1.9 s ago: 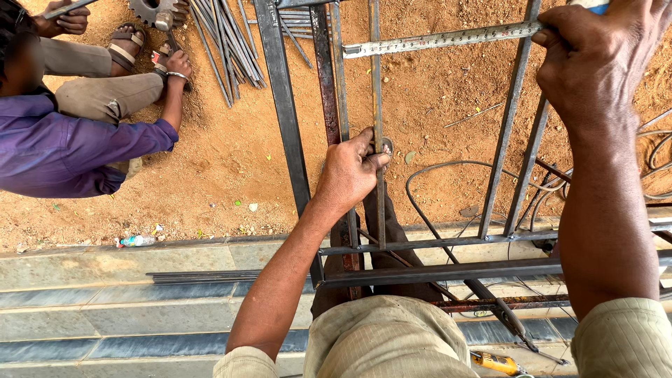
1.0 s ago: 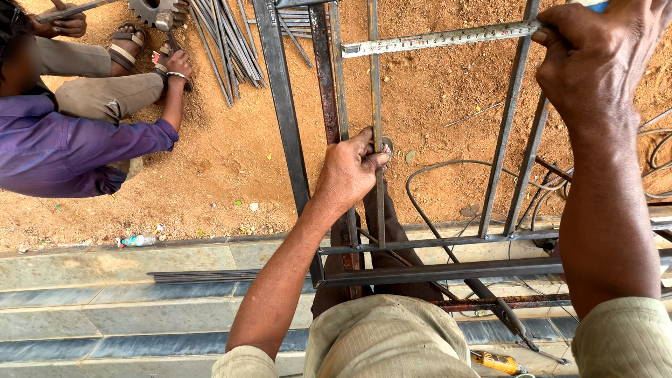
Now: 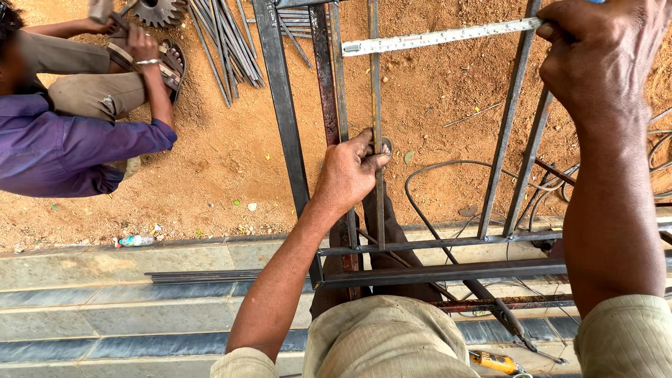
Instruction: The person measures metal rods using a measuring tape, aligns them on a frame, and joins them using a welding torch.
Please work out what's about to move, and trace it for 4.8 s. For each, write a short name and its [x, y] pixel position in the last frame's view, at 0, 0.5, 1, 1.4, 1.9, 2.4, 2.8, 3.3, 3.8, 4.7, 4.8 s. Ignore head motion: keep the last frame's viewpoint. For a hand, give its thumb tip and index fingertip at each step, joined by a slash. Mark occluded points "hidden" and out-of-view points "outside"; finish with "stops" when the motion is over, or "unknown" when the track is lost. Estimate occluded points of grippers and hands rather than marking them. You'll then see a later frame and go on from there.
blue tape measure: [591, 2] [590, 4] [566, 115] [431, 248] [431, 266] [417, 275] [424, 268] stops
thin square metal rod: [376, 116] [376, 116] [377, 119] [380, 115] [377, 130] [375, 129] [372, 111] stops
left hand: [387, 157]/[383, 137] [386, 159]/[384, 143] [388, 155]/[374, 129] [390, 136]/[376, 115] [382, 126]/[364, 130] [383, 132]/[370, 128] [382, 129]/[369, 102] [381, 134]/[373, 131] [382, 136]/[378, 122] [381, 135]/[375, 120] [380, 136]/[373, 115]
right hand: [566, 44]/[565, 29] [570, 38]/[572, 20] [537, 122]/[557, 95] [426, 247]/[422, 231] [429, 265]/[428, 252] [416, 279]/[413, 261] [434, 176]/[431, 164] outside outside outside outside

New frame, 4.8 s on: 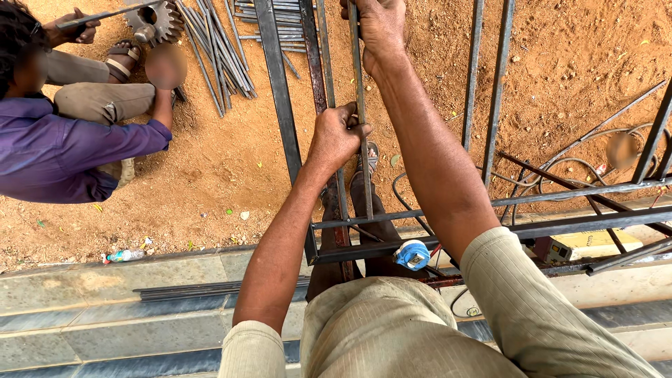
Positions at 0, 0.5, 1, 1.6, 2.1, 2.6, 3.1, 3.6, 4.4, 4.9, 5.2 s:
black welding electrode holder: [488, 289] [488, 289] [488, 289] [488, 289] [488, 289] [506, 283] [635, 298] [476, 96] [379, 38] [392, 50] [380, 28]
left hand: [369, 128]/[361, 111] [371, 127]/[363, 119] [369, 129]/[364, 119] [370, 125]/[361, 119] [370, 119]/[369, 107] [368, 111]/[362, 92] [373, 117]/[360, 98] [368, 116]/[354, 96] [371, 113]/[362, 101] stops
right hand: outside outside/[353, 2] outside/[349, 2] [440, 137]/[439, 130] [466, 280]/[464, 283] [495, 259]/[499, 267] [618, 282]/[634, 254] [464, 96]/[457, 29] [362, 50]/[381, 13] [367, 50]/[380, 28] [366, 52]/outside

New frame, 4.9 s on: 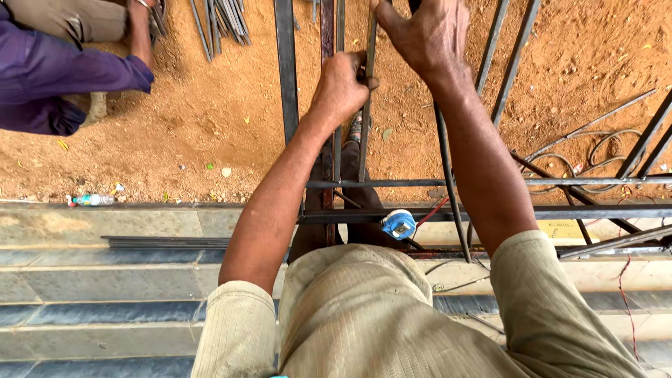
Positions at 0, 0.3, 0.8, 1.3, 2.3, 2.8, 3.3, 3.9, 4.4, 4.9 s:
black welding electrode holder: [412, 4] outside outside outside outside outside outside outside outside outside

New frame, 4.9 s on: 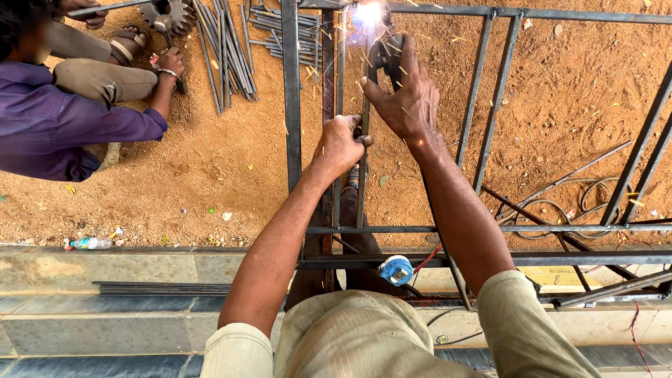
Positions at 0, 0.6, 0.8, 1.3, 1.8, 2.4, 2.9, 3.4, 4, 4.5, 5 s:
blue tape measure: [396, 270] [396, 270] [396, 270] [396, 270] [396, 270] [396, 270] [405, 265] outside outside outside [486, 213]
black welding electrode holder: [388, 57] [450, 84] [503, 151] [536, 308] [492, 315] [478, 312] stops
thin square metal rod: [364, 119] [366, 119] [365, 118] [369, 100] [371, 106] [373, 108] [370, 101] [371, 101] [375, 113] [375, 113] [363, 113]
left hand: [371, 137]/[367, 131] [373, 139]/[364, 122] [373, 137]/[365, 126] [375, 123]/[370, 113] [377, 114]/[373, 105] [376, 112]/[370, 89] [375, 110]/[370, 97] [376, 113]/[365, 105] [379, 141]/[363, 118] [383, 142]/[368, 121] [368, 131]/[358, 115]
right hand: [366, 85]/[412, 33] [423, 99]/[463, 63] [474, 158]/[497, 141] [508, 278]/[545, 293] [473, 277]/[495, 310] [447, 288]/[461, 298] [396, 268]/[409, 239] outside/[460, 354] outside outside [461, 210]/[466, 206]

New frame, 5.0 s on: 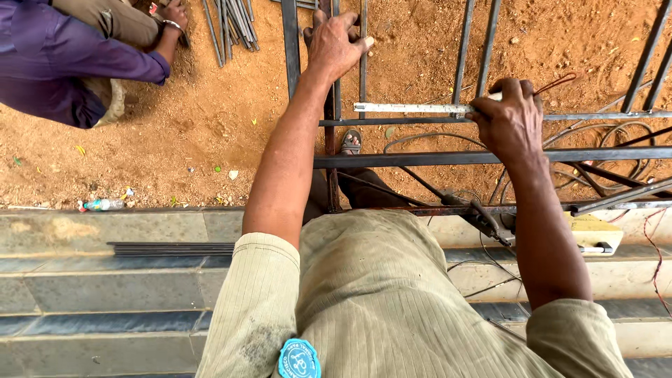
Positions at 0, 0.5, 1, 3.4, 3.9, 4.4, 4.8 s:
blue tape measure: [496, 101] [482, 94] stops
thin square metal rod: [363, 26] [369, 42] [370, 51] [367, 75] stops
right hand: [470, 116]/[476, 111] [465, 107]/[466, 105] [469, 108]/[466, 110] [479, 107]/[470, 106] stops

